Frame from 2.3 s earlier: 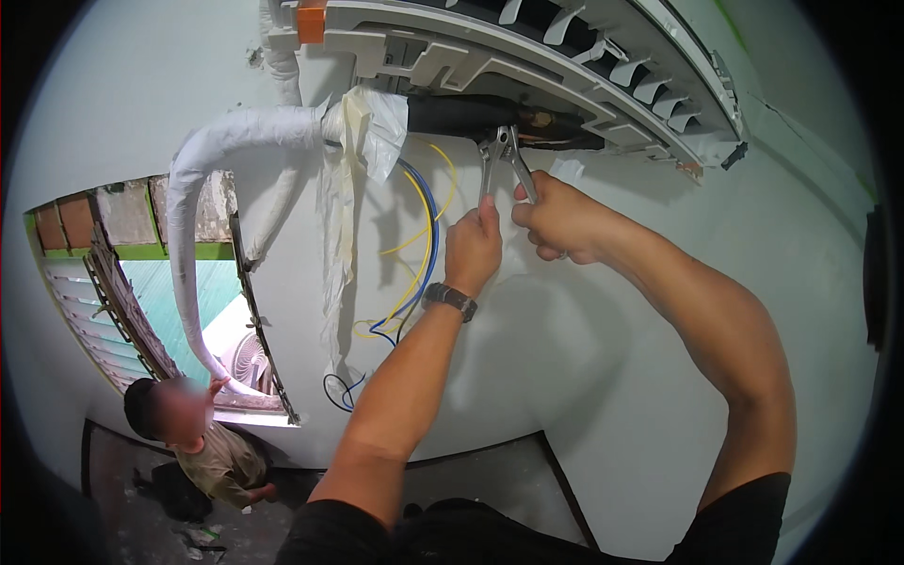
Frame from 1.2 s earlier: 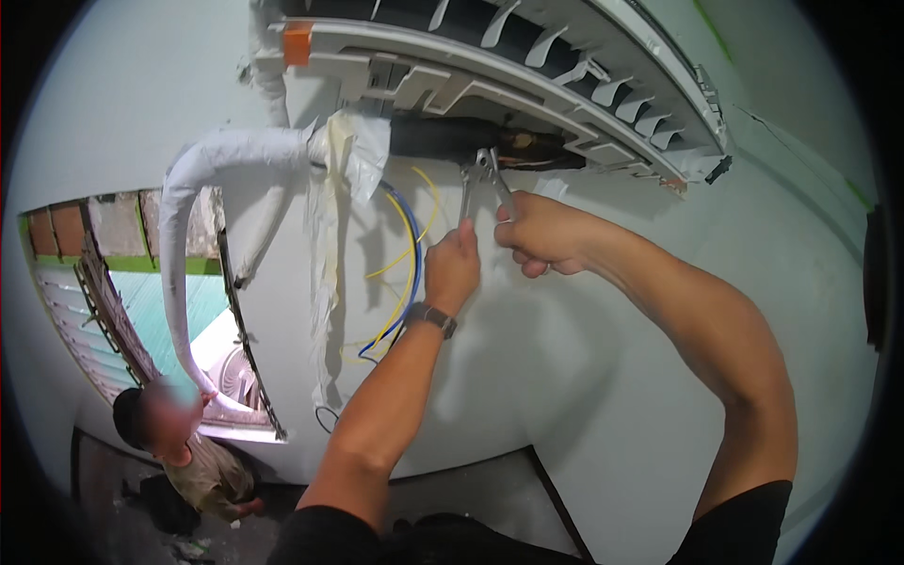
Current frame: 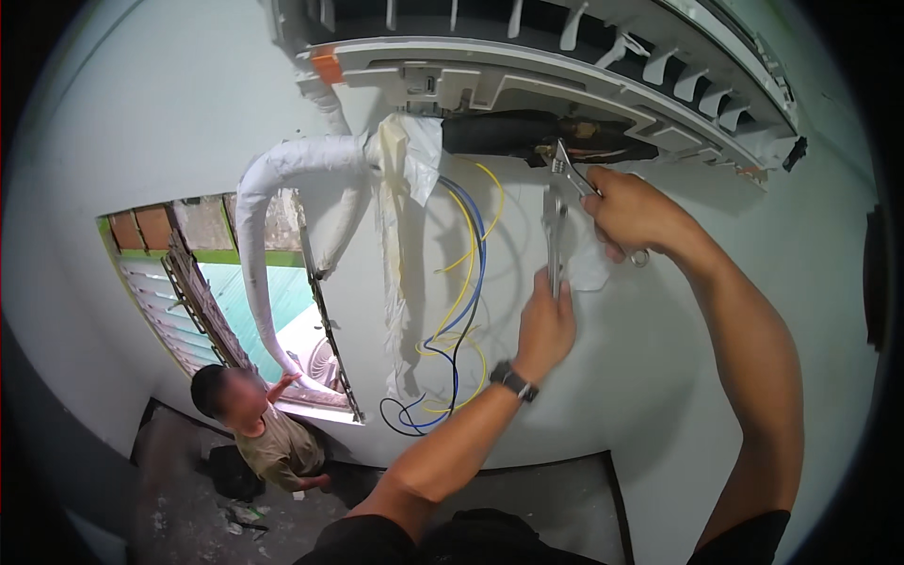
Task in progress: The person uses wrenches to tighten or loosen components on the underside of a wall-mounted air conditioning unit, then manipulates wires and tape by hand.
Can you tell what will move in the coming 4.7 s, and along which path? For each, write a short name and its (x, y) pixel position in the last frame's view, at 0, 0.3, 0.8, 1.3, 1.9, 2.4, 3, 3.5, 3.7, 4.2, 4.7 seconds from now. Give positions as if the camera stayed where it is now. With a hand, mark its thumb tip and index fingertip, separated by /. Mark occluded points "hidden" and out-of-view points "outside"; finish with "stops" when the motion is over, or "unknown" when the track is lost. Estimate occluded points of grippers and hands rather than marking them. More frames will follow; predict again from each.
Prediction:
slim silver wrench: (555, 247) (515, 381) (421, 466) (373, 465) hidden hidden hidden hidden hidden hidden hidden
large adjustable wrench: (590, 196) (585, 213) (593, 290) (390, 468) hidden hidden hidden hidden hidden hidden hidden
bunch of blue, yellow and black wires: (463, 304) (463, 304) (463, 304) (463, 304) (496, 332) (486, 313) (496, 296) (494, 297) (516, 313) stops
left hand: (563, 286)/(553, 272) (522, 411)/(521, 408) (432, 479)/(437, 475) (387, 477)/(398, 481) (315, 472)/(322, 479) (308, 462)/(309, 459) (320, 473)/(320, 468) (291, 459)/(293, 458) (317, 367)/(315, 354) (538, 131)/(514, 115) (548, 112)/(536, 112)
right hand: (579, 197)/(586, 203) (541, 166)/(556, 173) (566, 279)/(562, 278) (386, 464)/(389, 465) (507, 370)/(521, 367) (453, 326)/(454, 283) (444, 263)/(469, 256) (470, 275)/(459, 265) (588, 192)/(566, 183) (578, 150)/(574, 141) (571, 158)/(569, 143)

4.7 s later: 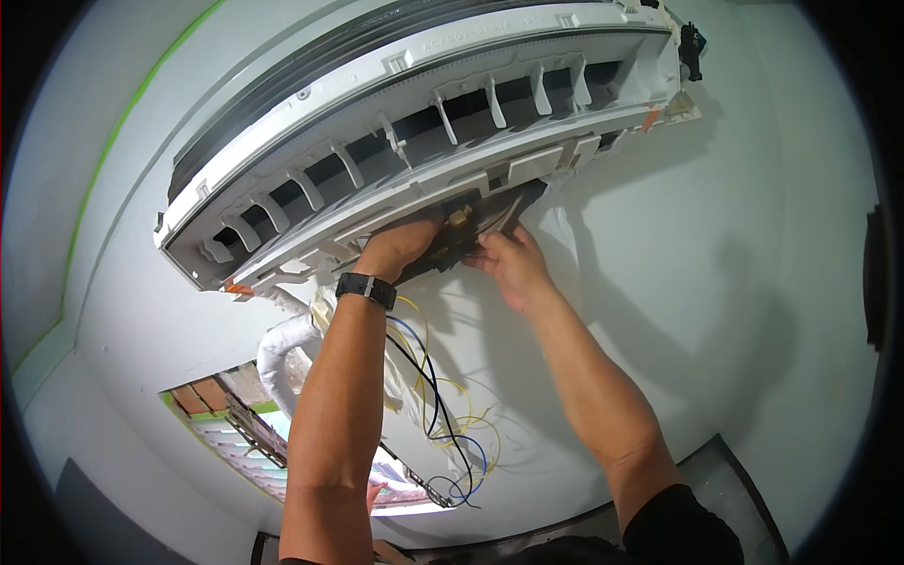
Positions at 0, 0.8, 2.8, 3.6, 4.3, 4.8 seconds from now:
strip of white wrapping tape: (558, 254) (558, 254) (558, 254) (558, 200) (508, 237) (541, 200)
copper pipes in black foam insulation: (441, 237) (441, 241) (459, 244) (468, 239) (452, 252) (445, 253)
left hand: (434, 208)/(434, 209) (430, 223)/(422, 216) (474, 254)/(455, 218) (503, 237)/(493, 199) (546, 306)/(553, 289) (526, 215)/(514, 186)
right hand: (477, 236)/(474, 219) (485, 209)/(483, 207) (495, 233)/(503, 229) (540, 223)/(552, 207) (561, 230)/(568, 206) (557, 186)/(559, 186)

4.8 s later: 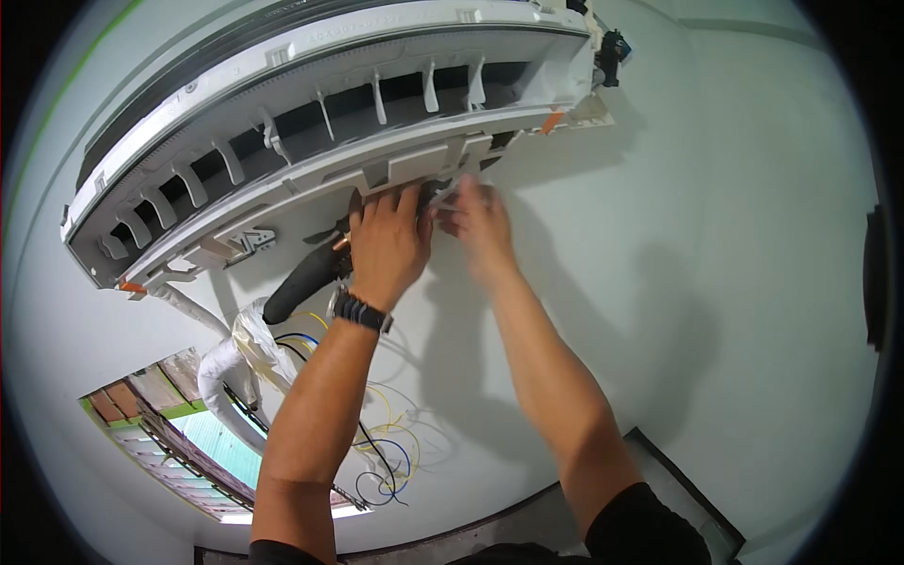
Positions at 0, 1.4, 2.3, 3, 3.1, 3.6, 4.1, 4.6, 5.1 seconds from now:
strip of white wrapping tape: (448, 196) (546, 538) stops
orange tape roll: hidden hidden hidden hidden hidden outside outside outside (344, 550)
left hand: (429, 211)/(419, 180) (359, 266)/(344, 216) (389, 229)/(380, 216) (331, 475)/(319, 462) (282, 534)/(273, 528) outside outside outside (342, 551)/(326, 528)
right hand: (465, 183)/(469, 184) (511, 446)/(519, 436) (440, 212)/(440, 208) (448, 309)/(447, 312) (471, 391)/(474, 393) (491, 527)/(493, 524) (462, 536)/(464, 532) (430, 555)/(431, 548) (355, 556)/(350, 546)

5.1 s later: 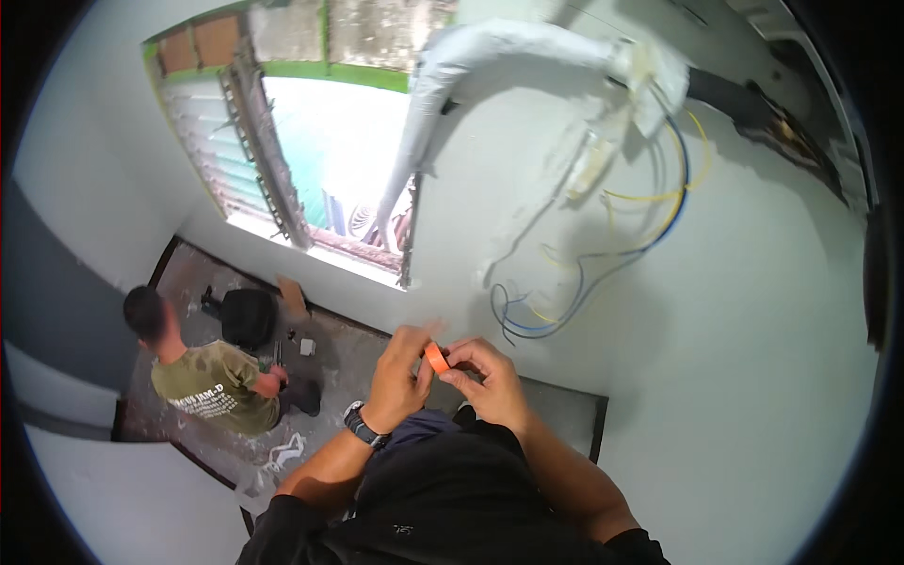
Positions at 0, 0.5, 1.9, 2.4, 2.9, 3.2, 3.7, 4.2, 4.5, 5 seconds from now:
orange tape roll: (436, 359) (509, 362) (547, 365) (543, 372) (541, 372) (539, 365) (539, 373) (540, 357) (543, 363) (544, 365)
left hand: (427, 358)/(435, 320) (510, 382)/(508, 339) (542, 384)/(544, 349) (544, 389)/(544, 355) (542, 389)/(541, 356) (541, 382)/(538, 349) (541, 388)/(541, 355) (542, 375)/(549, 343) (541, 378)/(551, 349) (543, 372)/(553, 351)
right hand: (446, 375)/(449, 358) (519, 383)/(524, 362) (562, 382)/(572, 377) (561, 391)/(569, 379) (549, 385)/(563, 373) (552, 379)/(562, 366) (554, 381)/(562, 376) (554, 369)/(559, 356) (554, 375)/(564, 366) (550, 378)/(555, 368)

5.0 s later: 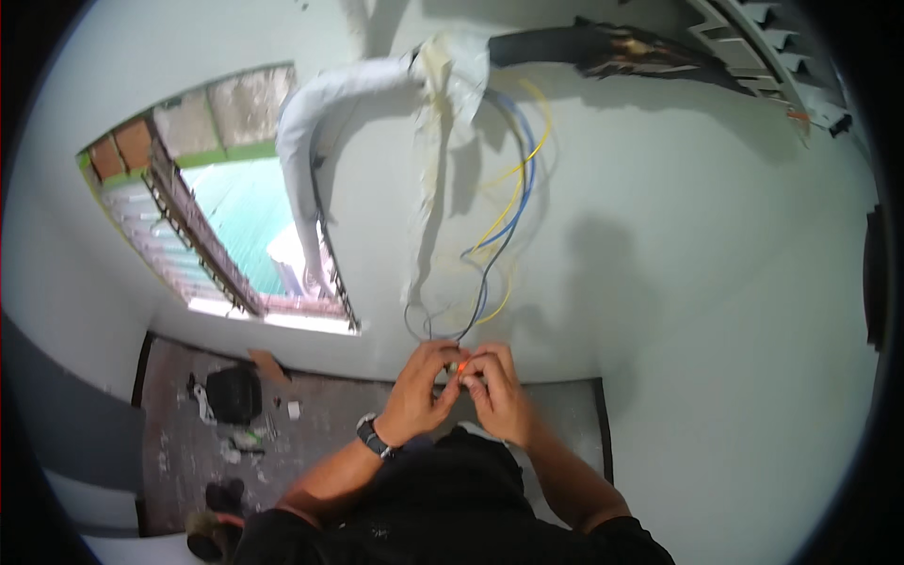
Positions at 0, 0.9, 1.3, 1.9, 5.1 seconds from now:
orange tape roll: (459, 369) (639, 102) hidden hidden hidden
left hand: (460, 375)/(462, 353) (648, 48)/(629, 24) (651, 52)/(643, 39) (644, 67)/(650, 41) (613, 38)/(597, 34)
right hand: (471, 379)/(471, 368) (661, 102)/(647, 92) (666, 75)/(641, 71) (657, 66)/(645, 67) (627, 41)/(612, 54)

